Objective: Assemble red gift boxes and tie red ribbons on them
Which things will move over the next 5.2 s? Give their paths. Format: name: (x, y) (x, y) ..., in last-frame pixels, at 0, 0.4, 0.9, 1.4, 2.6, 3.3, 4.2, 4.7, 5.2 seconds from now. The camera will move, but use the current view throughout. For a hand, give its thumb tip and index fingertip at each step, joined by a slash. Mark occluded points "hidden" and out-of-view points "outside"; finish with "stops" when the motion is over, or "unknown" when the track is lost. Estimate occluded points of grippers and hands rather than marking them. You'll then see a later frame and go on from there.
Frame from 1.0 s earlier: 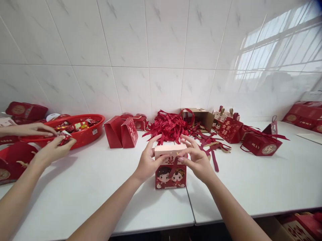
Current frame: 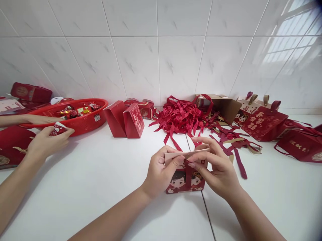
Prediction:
red and cream gift box with cartoon couple: (185, 173) (186, 173) (194, 166) (204, 169) (202, 169) (198, 165) (186, 163) (186, 162) (188, 161)
left hand: (183, 155)/(180, 159) (185, 159)/(182, 159) (184, 157)/(174, 151) (167, 146)/(167, 144) (192, 165)/(197, 165) (191, 172)/(196, 167) (187, 166)/(200, 161) (183, 162)/(192, 166) (184, 162)/(192, 166)
right hand: (194, 161)/(191, 163) (192, 156)/(198, 148) (198, 160)/(208, 160) (201, 165)/(208, 163) (195, 173)/(204, 172) (201, 171)/(212, 173) (201, 168)/(192, 171) (198, 166)/(192, 161) (196, 167)/(190, 163)

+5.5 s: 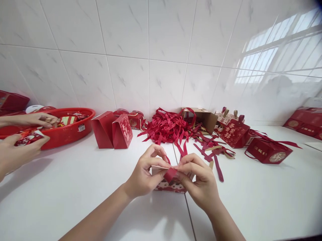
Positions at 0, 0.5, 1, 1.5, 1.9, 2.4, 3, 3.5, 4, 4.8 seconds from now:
red and cream gift box with cartoon couple: (170, 179) (194, 193) (272, 158) stops
red gift box with floral print and characters: (122, 131) (122, 131) (122, 131) (122, 131) (122, 131) (119, 131) (169, 154) (162, 159) (150, 150) (155, 152)
left hand: (169, 169)/(173, 173) (173, 175)/(177, 161) (163, 167)/(165, 156) (155, 159)/(153, 150) (143, 150)/(142, 144) (122, 124)/(105, 112) (163, 150)/(151, 129) (156, 153)/(159, 151) (148, 145)/(148, 142) (154, 150)/(153, 146)
right hand: (178, 171)/(174, 171) (209, 203)/(209, 188) (243, 175)/(239, 161) (194, 151)/(186, 145) (189, 155)/(181, 153) (187, 157)/(180, 155) (180, 151)/(182, 139) (175, 153)/(174, 147) (232, 146)/(227, 141) (219, 147)/(219, 142)

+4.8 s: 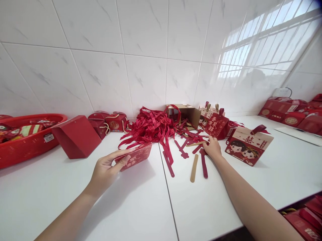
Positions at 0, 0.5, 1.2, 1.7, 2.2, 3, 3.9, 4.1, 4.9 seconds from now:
red gift box with floral print and characters: (134, 157) (136, 157) (136, 165) (137, 164) (137, 163) (137, 164) (142, 173) (145, 173) (154, 187)
tan handle strap: (196, 143) (196, 141) (188, 149) (176, 134) (191, 142) (186, 145) (168, 196) (170, 199) (179, 214)
left hand: (131, 156)/(132, 152) (131, 157)/(133, 153) (126, 154)/(130, 150) (125, 154)/(130, 150) (126, 154)/(130, 149) (127, 156)/(131, 152) (137, 167)/(141, 163) (140, 171)/(145, 166) (146, 189)/(142, 164)
right hand: (204, 142)/(204, 137) (205, 142)/(201, 141) (194, 136)/(193, 134) (167, 147)/(168, 145) (175, 143)/(176, 142) (174, 147)/(177, 146) (147, 173)/(141, 176) (149, 172)/(142, 174) (146, 180)/(156, 174)

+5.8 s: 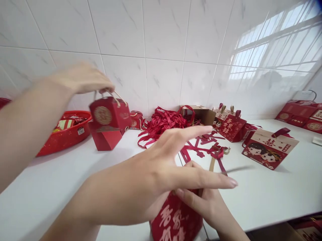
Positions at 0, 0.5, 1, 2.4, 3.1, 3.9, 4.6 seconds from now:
red gift box with floral print and characters: (176, 218) (171, 206) (165, 207) (174, 204) (188, 191) (213, 169) (213, 169)
tan handle strap: (202, 179) (195, 168) (203, 174) (212, 190) (210, 183) (245, 219) (244, 217)
left hand: (173, 170)/(216, 182) (178, 159)/(189, 166) (181, 172)/(199, 148) (186, 176)/(212, 167) (186, 170)/(213, 149) (225, 221)/(275, 205) (206, 197)/(239, 206)
right hand: (176, 189)/(184, 183) (183, 190)/(194, 186) (186, 195)/(197, 193) (183, 191)/(193, 184) (186, 185)/(193, 174) (252, 221)/(242, 214) (246, 214)/(243, 213)

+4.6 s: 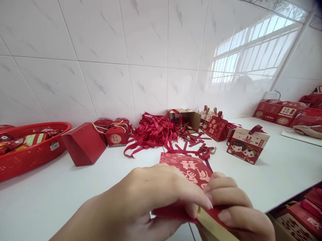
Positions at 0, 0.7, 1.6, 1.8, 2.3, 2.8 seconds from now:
red gift box with floral print and characters: (190, 177) (188, 175) (188, 182) (187, 191) (171, 189) (181, 191)
tan handle strap: (217, 228) (219, 224) (222, 218) (213, 185) (193, 162) (199, 170)
left hand: (182, 210)/(210, 217) (180, 200)/(208, 211) (179, 194)/(200, 205) (177, 177)/(191, 184) (174, 162)/(178, 166) (179, 167)/(185, 171)
right hand: (220, 223)/(219, 222) (201, 203)/(198, 200) (193, 197)/(192, 197) (189, 182)/(190, 185) (180, 168)/(177, 165) (188, 177)/(186, 171)

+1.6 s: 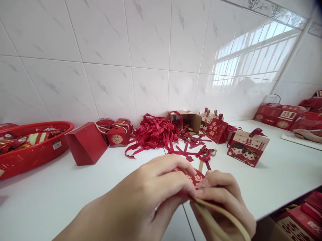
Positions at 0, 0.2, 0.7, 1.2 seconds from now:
red gift box with floral print and characters: (191, 181) (190, 190) (173, 189) (183, 191)
tan handle strap: (224, 216) (215, 185) (195, 163) (201, 171)
left hand: (182, 192)/(202, 203) (180, 176)/(194, 183) (177, 162)/(180, 166) (181, 167)/(187, 171)
right hand: (195, 196)/(195, 195) (191, 181)/(192, 184) (182, 168)/(179, 165) (190, 177)/(188, 171)

